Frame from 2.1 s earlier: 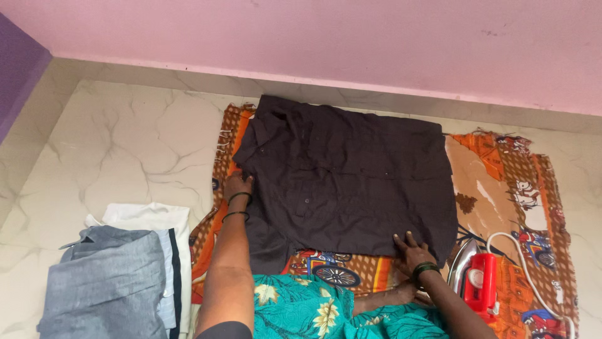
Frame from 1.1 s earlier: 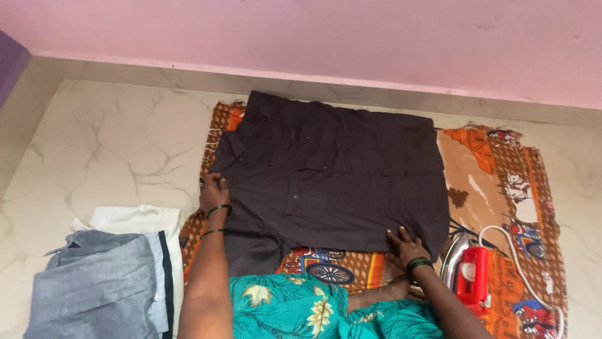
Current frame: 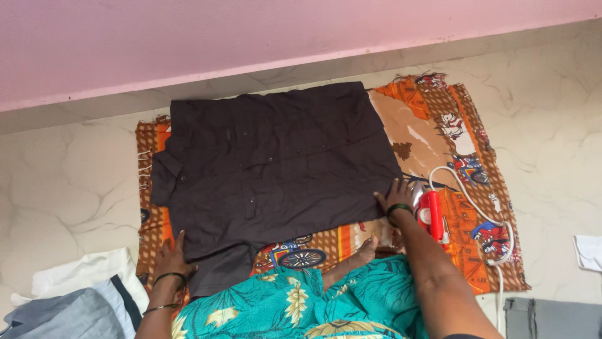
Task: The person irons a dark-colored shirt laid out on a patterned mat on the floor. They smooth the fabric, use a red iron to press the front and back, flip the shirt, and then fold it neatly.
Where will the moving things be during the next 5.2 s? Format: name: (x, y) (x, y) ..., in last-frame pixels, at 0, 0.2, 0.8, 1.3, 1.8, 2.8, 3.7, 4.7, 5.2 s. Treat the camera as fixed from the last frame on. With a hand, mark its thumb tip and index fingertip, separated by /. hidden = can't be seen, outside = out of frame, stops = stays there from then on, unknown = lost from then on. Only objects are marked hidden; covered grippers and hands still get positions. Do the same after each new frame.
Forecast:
left hand: (197, 267)/(179, 230) (205, 263)/(173, 242) (183, 281)/(169, 255) (199, 267)/(185, 270) (188, 278)/(178, 286) (225, 206)/(208, 195) stops
right hand: (372, 190)/(397, 173) (373, 198)/(386, 176) (394, 198)/(400, 183) (388, 194)/(402, 188) (399, 196)/(405, 190) (329, 156)/(340, 135) (381, 118)/(389, 122) (317, 160)/(327, 140) (326, 171)/(343, 152)

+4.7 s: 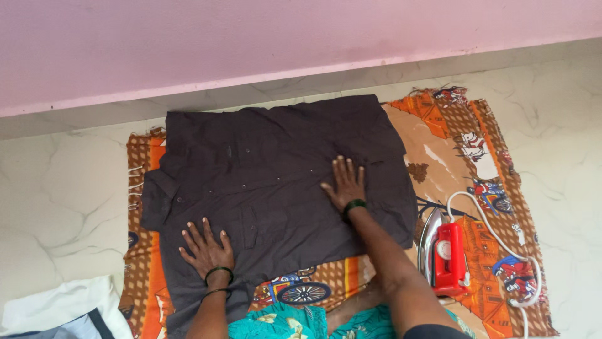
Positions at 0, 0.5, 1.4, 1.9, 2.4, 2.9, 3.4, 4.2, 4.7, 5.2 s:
dark brown button-up shirt: (285, 182) (285, 182) (278, 184) (286, 189) (283, 188) (281, 189) (274, 183) (260, 186) (249, 191) (242, 189)
red electric iron: (445, 251) (445, 251) (445, 251) (445, 251) (437, 249) (443, 242) (335, 217) (222, 258) (189, 258) (206, 251)
left hand: (222, 232)/(203, 219) (222, 231)/(202, 217) (218, 249)/(199, 227) (183, 282)/(169, 292) (179, 275)/(153, 267) (265, 293)/(257, 272) (269, 287)/(265, 275) (277, 295)/(266, 279) (270, 290)/(257, 289) (178, 211)/(147, 206)
right hand: (323, 184)/(335, 161) (333, 197)/(353, 177) (394, 230)/(408, 209) (412, 233)/(416, 218) (436, 227)/(445, 217) (440, 237)/(461, 236) (343, 216)/(343, 190) (229, 255)/(212, 235) (193, 253)/(174, 236) (212, 249)/(200, 228)

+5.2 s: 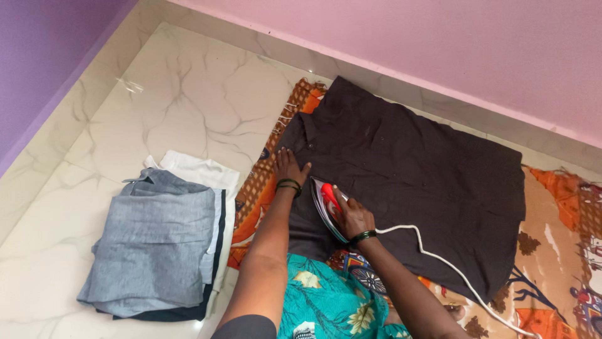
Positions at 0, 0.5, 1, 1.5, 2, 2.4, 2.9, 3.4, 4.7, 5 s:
red electric iron: (331, 207) (330, 188) (321, 168) (322, 174) (304, 164) (312, 171) (297, 190) (303, 193) (348, 217) (351, 210)
left hand: (311, 163)/(290, 146) (309, 168)/(305, 155) (312, 182)/(304, 161) (280, 215)/(275, 191) stops
right hand: (333, 208)/(335, 187) (334, 188)/(336, 164) (323, 162)/(319, 140) (327, 174)/(323, 152) (310, 163)/(306, 141) (316, 170)/(315, 148) (301, 191)/(296, 169) (304, 196)/(301, 175) (355, 225)/(353, 203) (358, 220)/(361, 197)

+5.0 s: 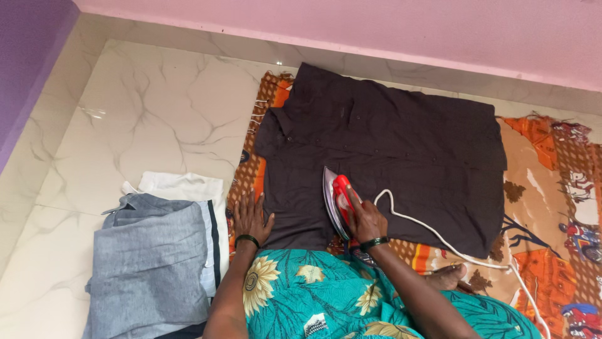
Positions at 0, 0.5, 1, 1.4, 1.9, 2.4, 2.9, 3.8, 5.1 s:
red electric iron: (341, 201) (355, 185) (392, 194) (438, 220) (416, 223) (510, 241) (464, 230) (497, 231) (474, 236)
left hand: (272, 214)/(260, 193) (273, 214)/(262, 192) (275, 215)/(263, 194) (275, 223)/(261, 198) (330, 240)/(331, 214) (327, 236)/(329, 214) stops
right hand: (350, 210)/(348, 187) (359, 192)/(359, 170) (397, 202)/(401, 178) (440, 224)/(447, 202) (417, 231)/(415, 208) (508, 242)/(523, 224) (462, 230)/(466, 209) (493, 233)/(504, 214) (472, 242)/(471, 220)

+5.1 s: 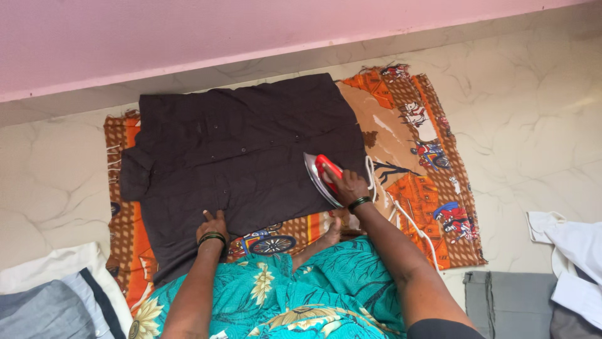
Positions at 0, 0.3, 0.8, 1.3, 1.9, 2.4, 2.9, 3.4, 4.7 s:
dark brown button-up shirt: (249, 154) (249, 154) (249, 154) (249, 154) (253, 150) (250, 151) (257, 174) (254, 180) (254, 180)
red electric iron: (325, 177) (335, 177) (385, 182) (393, 180) (392, 182) (392, 182) (392, 182) (390, 185) (232, 163)
left hand: (222, 231)/(218, 211) (224, 233)/(219, 212) (225, 234)/(220, 212) (229, 235)/(215, 215) (180, 230)/(157, 245) (150, 216)/(148, 229) (160, 267)/(155, 277) (155, 261)/(140, 266) (208, 239)/(197, 212)
right hand: (338, 182)/(325, 164) (350, 183)/(337, 163) (396, 191)/(393, 166) (377, 190)/(376, 174) (349, 184)/(352, 173) (367, 169)/(370, 173) (374, 207)/(379, 212) (402, 201)/(409, 200) (256, 166)/(239, 148)

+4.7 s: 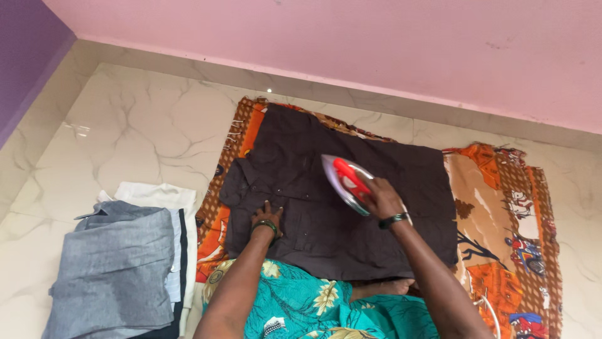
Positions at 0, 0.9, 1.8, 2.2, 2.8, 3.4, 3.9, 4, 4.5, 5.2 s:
red electric iron: (349, 183) (297, 177) (276, 167) (278, 156) (282, 157) (318, 176) (336, 172) (351, 172) (351, 169) (365, 181)
left hand: (280, 236)/(280, 207) (264, 177)/(249, 166) (249, 172)/(230, 168) (264, 182)/(257, 170) (270, 190)/(261, 174) (277, 197)/(261, 172) (277, 199)/(262, 173) (276, 200)/(262, 173) (314, 234)/(304, 191) (319, 219)/(306, 190)
right hand: (364, 195)/(358, 173) (313, 187)/(305, 165) (294, 174)/(280, 155) (293, 164)/(284, 143) (295, 166)/(287, 145) (330, 188)/(326, 166) (345, 184)/(344, 164) (357, 183)/(360, 163) (358, 179)/(357, 160) (373, 189)/(377, 174)

